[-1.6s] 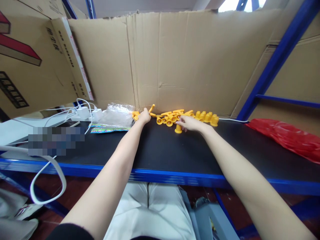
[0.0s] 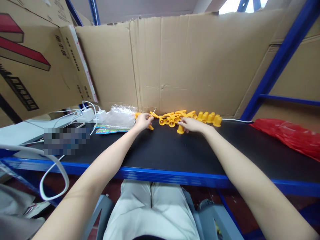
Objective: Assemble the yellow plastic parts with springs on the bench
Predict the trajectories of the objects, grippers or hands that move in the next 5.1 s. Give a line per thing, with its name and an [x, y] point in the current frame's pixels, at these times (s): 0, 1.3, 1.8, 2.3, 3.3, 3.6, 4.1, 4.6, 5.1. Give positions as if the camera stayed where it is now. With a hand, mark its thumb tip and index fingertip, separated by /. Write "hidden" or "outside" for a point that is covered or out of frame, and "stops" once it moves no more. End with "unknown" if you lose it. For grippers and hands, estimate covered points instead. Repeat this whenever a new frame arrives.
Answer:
yellow bell-shaped sleeve: [181, 129] [178, 127] [182, 127] [172, 128] [167, 127] [168, 127] [167, 125] stops
left hand: [154, 118]/[153, 119] [149, 133]/[147, 132] [151, 131]/[151, 130] [151, 130]/[151, 129] [154, 130]/[154, 127] [153, 130]/[154, 128] [154, 128]/[154, 125] stops
right hand: [178, 123]/[181, 126] [179, 131]/[179, 127] [184, 131]/[183, 125] [174, 131]/[174, 126] [168, 126]/[170, 126] [170, 129]/[170, 125] [170, 124]/[170, 127] [171, 117]/[170, 129] [171, 126]/[172, 126]

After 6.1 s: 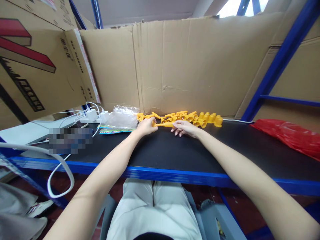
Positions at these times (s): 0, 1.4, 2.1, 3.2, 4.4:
yellow T-handle with metal spiral: [157, 125] [158, 125] [158, 124] [172, 110] hidden
yellow bell-shaped sleeve: [169, 125] [169, 125] [170, 124] [174, 117] hidden
left hand: [156, 127]/[156, 123] [158, 128]/[156, 123] [161, 128]/[158, 122] [160, 129]/[159, 130] [160, 131]/[159, 131]
right hand: [172, 124]/[172, 127] [171, 121]/[172, 127] [172, 118]/[173, 125] [172, 117]/[173, 113] [217, 111]/[227, 105]

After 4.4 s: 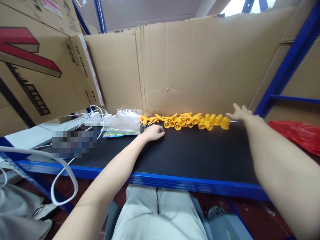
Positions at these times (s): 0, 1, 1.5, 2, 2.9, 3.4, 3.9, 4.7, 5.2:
yellow T-handle with metal spiral: hidden hidden hidden hidden [155, 110] [150, 110] [154, 131] [155, 131] [157, 129]
yellow bell-shaped sleeve: [226, 123] [226, 123] [226, 123] [226, 123] [226, 123] [226, 123] [224, 121] [213, 106] [183, 120]
left hand: [164, 133]/[163, 134] [150, 129]/[150, 127] [154, 129]/[155, 125] [156, 124]/[159, 121] [155, 110]/[158, 110] [151, 112]/[152, 111] [157, 130]/[154, 131] [151, 134]/[151, 133] [154, 132]/[155, 129]
right hand: [224, 112]/[234, 106] [217, 127]/[219, 125] [216, 127]/[218, 125] [216, 126]/[217, 123] [216, 126]/[216, 123] [215, 126]/[216, 122] [214, 127]/[216, 122] [208, 111]/[212, 100] [184, 124]/[181, 120]

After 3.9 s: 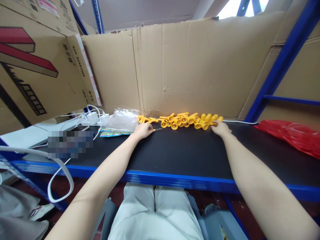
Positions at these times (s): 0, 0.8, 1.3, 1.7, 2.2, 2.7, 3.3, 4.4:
yellow T-handle with metal spiral: [151, 131] [153, 131] [154, 129] [155, 129] [156, 127] stops
yellow bell-shaped sleeve: [219, 121] [208, 106] [179, 120] [177, 127] [170, 127] [167, 127] [170, 127] [168, 125]
left hand: [155, 130]/[152, 131] [148, 133]/[148, 132] [151, 132]/[152, 129] [152, 132]/[153, 129] [156, 130]/[157, 127] [154, 130]/[154, 127] stops
right hand: [211, 126]/[213, 122] [203, 111]/[208, 100] [180, 124]/[178, 120] [178, 130]/[176, 127] [171, 130]/[169, 127] [170, 126]/[171, 126] [173, 121]/[174, 131] [171, 127]/[172, 124]

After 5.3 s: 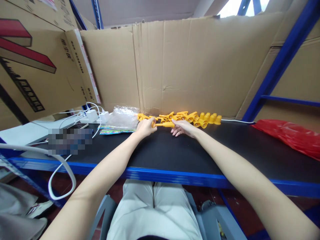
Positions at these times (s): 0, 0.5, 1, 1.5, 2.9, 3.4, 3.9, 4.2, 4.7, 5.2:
yellow T-handle with metal spiral: [157, 125] [173, 105] [184, 105] [173, 113] hidden hidden hidden hidden hidden hidden
yellow bell-shaped sleeve: [169, 124] [188, 108] [188, 113] [176, 116] hidden hidden hidden hidden hidden hidden
yellow bell-shaped sleeve: hidden hidden hidden hidden hidden [213, 126] [192, 129] [178, 130] [172, 128] [174, 125]
left hand: [155, 127]/[155, 123] [160, 127]/[160, 116] [158, 130]/[159, 130] [158, 130]/[159, 131] [146, 123]/[148, 122] [144, 127]/[147, 125] [149, 127]/[153, 127] [150, 127]/[155, 124] [157, 128]/[155, 124] [152, 127]/[149, 125]
right hand: [171, 120]/[172, 127] [191, 105]/[189, 108] [185, 113]/[187, 109] [174, 117]/[175, 113] [208, 119]/[208, 120] [209, 122]/[207, 123] unknown

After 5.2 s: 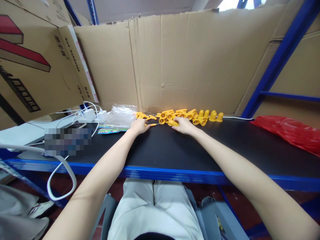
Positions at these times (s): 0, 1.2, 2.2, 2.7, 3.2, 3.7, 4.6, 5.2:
left hand: [150, 126]/[147, 124] [153, 130]/[155, 128] [155, 126]/[155, 124] [154, 127]/[155, 123] [155, 127]/[156, 123] [155, 126]/[155, 122] [155, 126]/[156, 122] [156, 125]/[157, 121]
right hand: [172, 128]/[172, 124] [170, 128]/[167, 124] [172, 118]/[173, 129] [170, 125]/[173, 125] [172, 119]/[175, 127] [170, 120]/[171, 123] [170, 127]/[169, 123] [170, 127]/[173, 128]

